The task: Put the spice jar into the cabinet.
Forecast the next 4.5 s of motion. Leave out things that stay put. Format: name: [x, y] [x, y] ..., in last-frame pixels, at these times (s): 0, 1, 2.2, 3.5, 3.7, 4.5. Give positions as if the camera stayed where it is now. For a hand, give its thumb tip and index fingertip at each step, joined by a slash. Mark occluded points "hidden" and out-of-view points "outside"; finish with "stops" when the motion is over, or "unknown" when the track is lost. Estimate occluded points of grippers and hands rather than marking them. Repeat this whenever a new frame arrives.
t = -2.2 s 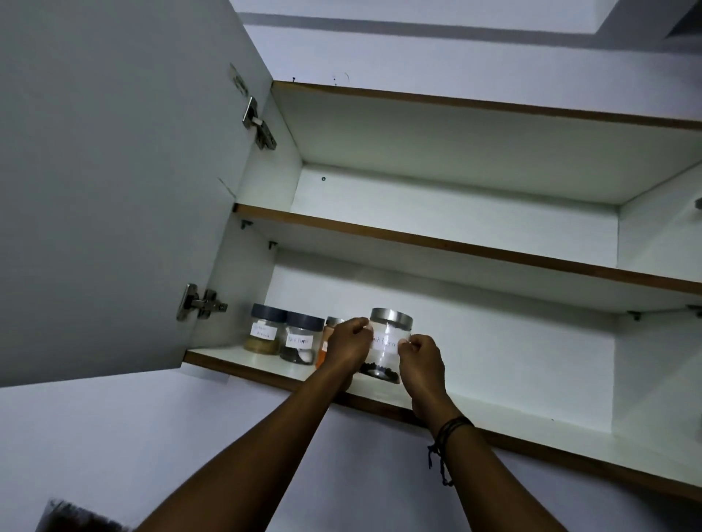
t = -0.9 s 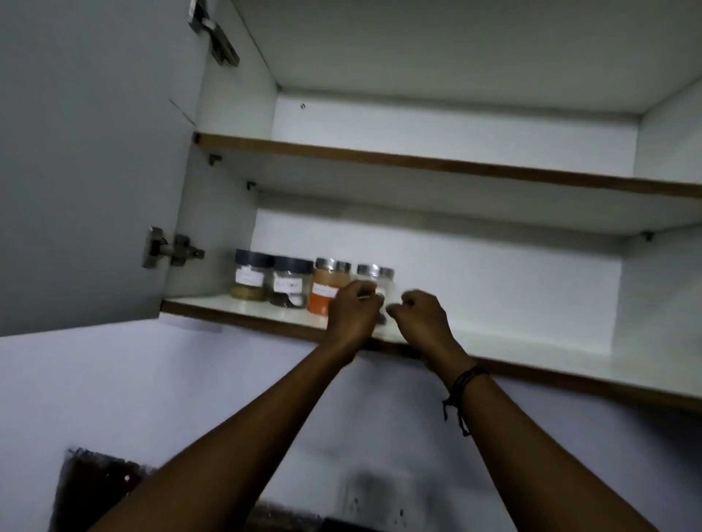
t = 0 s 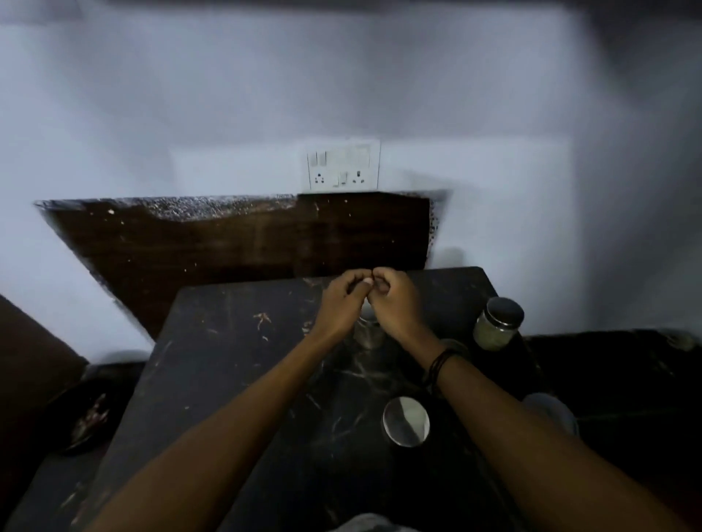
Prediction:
steel-lidded cloves jar: [405, 430] [404, 427] [385, 400] outside outside outside
left hand: [368, 283]/[375, 276] [398, 393]/[413, 409] [365, 368]/[374, 372] outside outside outside
right hand: [369, 285]/[367, 274] [401, 407]/[402, 395] [408, 370]/[393, 370] outside outside outside

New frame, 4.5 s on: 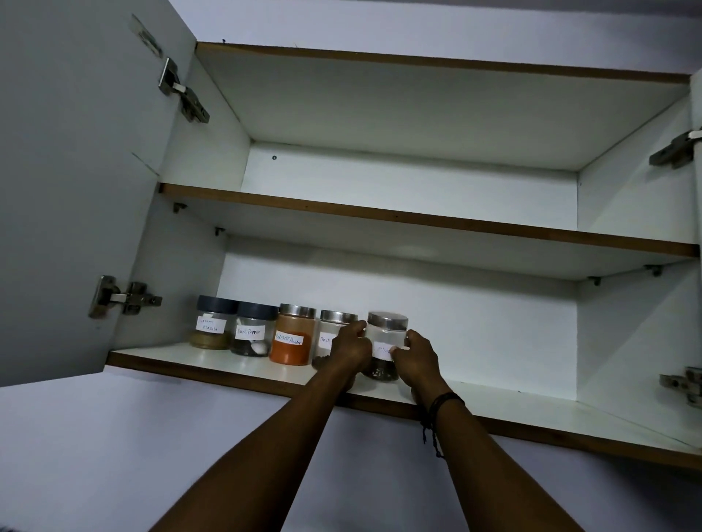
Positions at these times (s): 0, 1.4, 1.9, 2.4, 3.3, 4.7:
left hand: [364, 344]/[368, 326] outside outside outside outside [382, 497]/[388, 490]
right hand: [396, 350]/[396, 341] outside outside outside outside [458, 519]/[448, 522]

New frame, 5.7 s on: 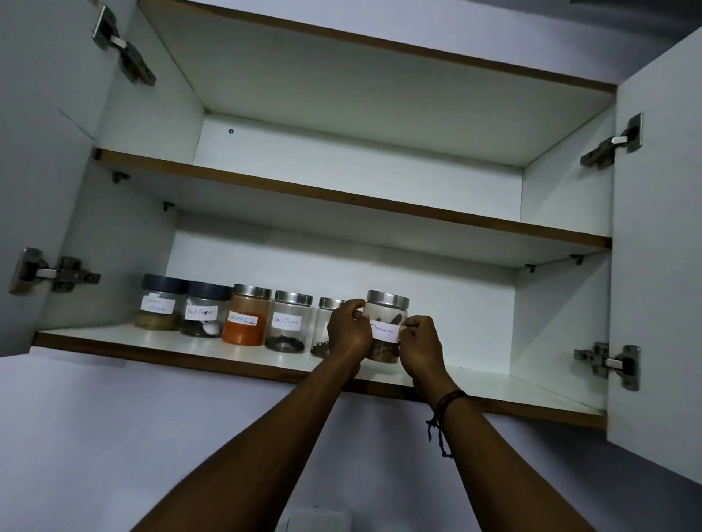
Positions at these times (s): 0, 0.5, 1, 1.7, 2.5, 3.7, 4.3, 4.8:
steel-lidded cinnamon jar: outside outside outside outside outside outside outside [418, 492]
left hand: [360, 315]/[365, 302] [367, 338]/[362, 319] [377, 342]/[379, 352] outside outside outside outside [394, 443]/[391, 430]
right hand: [407, 328]/[406, 325] [383, 357]/[386, 339] [399, 351]/[397, 356] outside outside outside outside [457, 464]/[432, 447]

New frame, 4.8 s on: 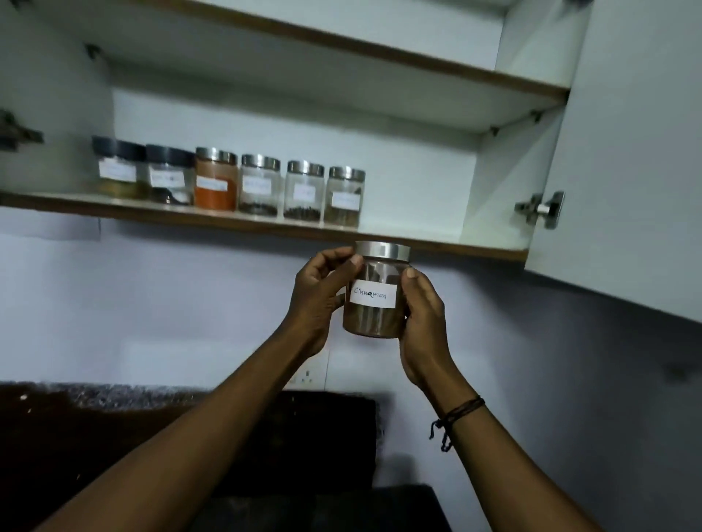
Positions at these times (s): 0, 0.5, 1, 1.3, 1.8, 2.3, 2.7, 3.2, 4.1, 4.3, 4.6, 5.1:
steel-lidded cinnamon jar: [376, 290] [393, 180] [391, 196] stops
left hand: [358, 257]/[356, 252] [374, 164]/[381, 158] [384, 184]/[385, 186] [377, 206]/[387, 202] [395, 198]/[395, 194] [451, 363]/[460, 364] outside outside outside outside outside [353, 492]/[352, 495]
right hand: [406, 271]/[389, 263] [424, 163]/[418, 175] [408, 194]/[404, 195] [404, 206]/[406, 200] [407, 208]/[408, 205] [451, 374]/[452, 365] outside outside outside outside outside [389, 504]/[379, 489]

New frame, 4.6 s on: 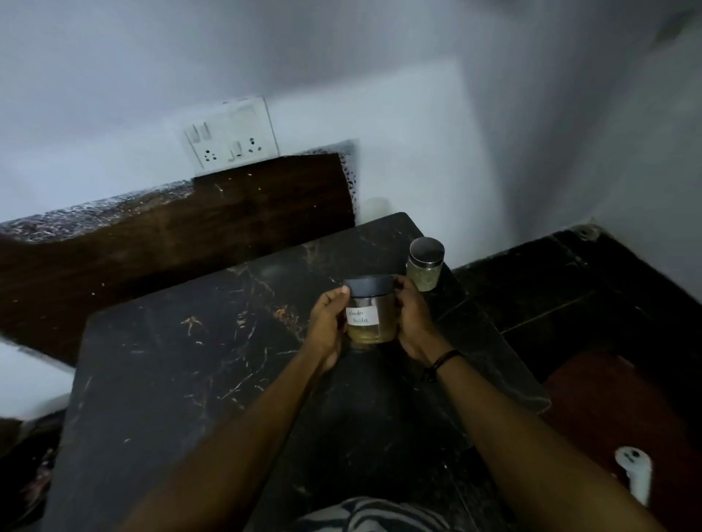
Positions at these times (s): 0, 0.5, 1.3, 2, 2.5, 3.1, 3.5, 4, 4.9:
grey-lidded coriander powder jar: [370, 310] [332, 244] outside outside outside outside stops
steel-lidded green fennel jar: [424, 264] [424, 264] [424, 264] [424, 264] [424, 264] [424, 264] [424, 264] [424, 264] [414, 242]
left hand: [348, 291]/[353, 295] [315, 223]/[321, 231] outside outside outside outside [391, 17]/[405, 19] [415, 239]/[425, 245] [392, 225]/[403, 235]
right hand: [393, 286]/[382, 277] [355, 225]/[344, 217] outside outside outside outside [410, 20]/[404, 1] [419, 241]/[416, 241] [403, 248]/[430, 223]

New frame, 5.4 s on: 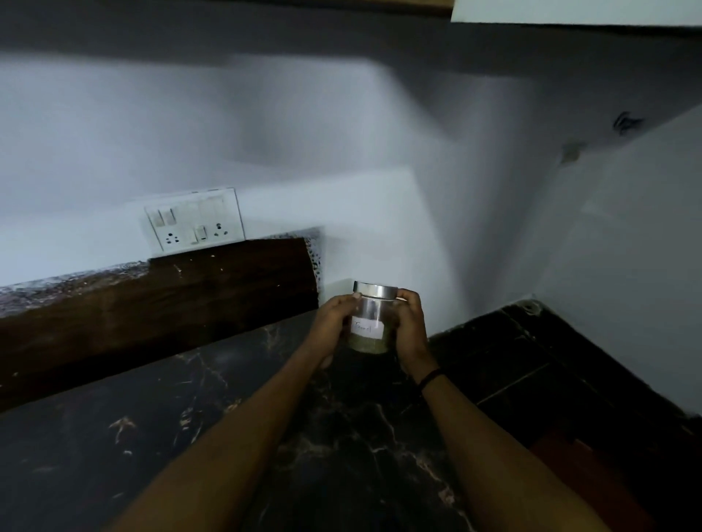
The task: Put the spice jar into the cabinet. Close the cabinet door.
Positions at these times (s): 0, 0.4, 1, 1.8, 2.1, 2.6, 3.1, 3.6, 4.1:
steel-lidded green fennel jar: [372, 318] [373, 333] [383, 72] outside outside outside outside stops
wood cabinet door with white inner face: [579, 12] [579, 12] [579, 12] [579, 12] [579, 12] [579, 12] [579, 12] [579, 12] outside
left hand: [360, 296]/[367, 303] [361, 308]/[362, 315] [362, 41]/[364, 66] outside outside outside outside unknown
right hand: [392, 305]/[388, 297] [394, 311]/[384, 301] [425, 68]/[415, 62] outside outside outside outside unknown

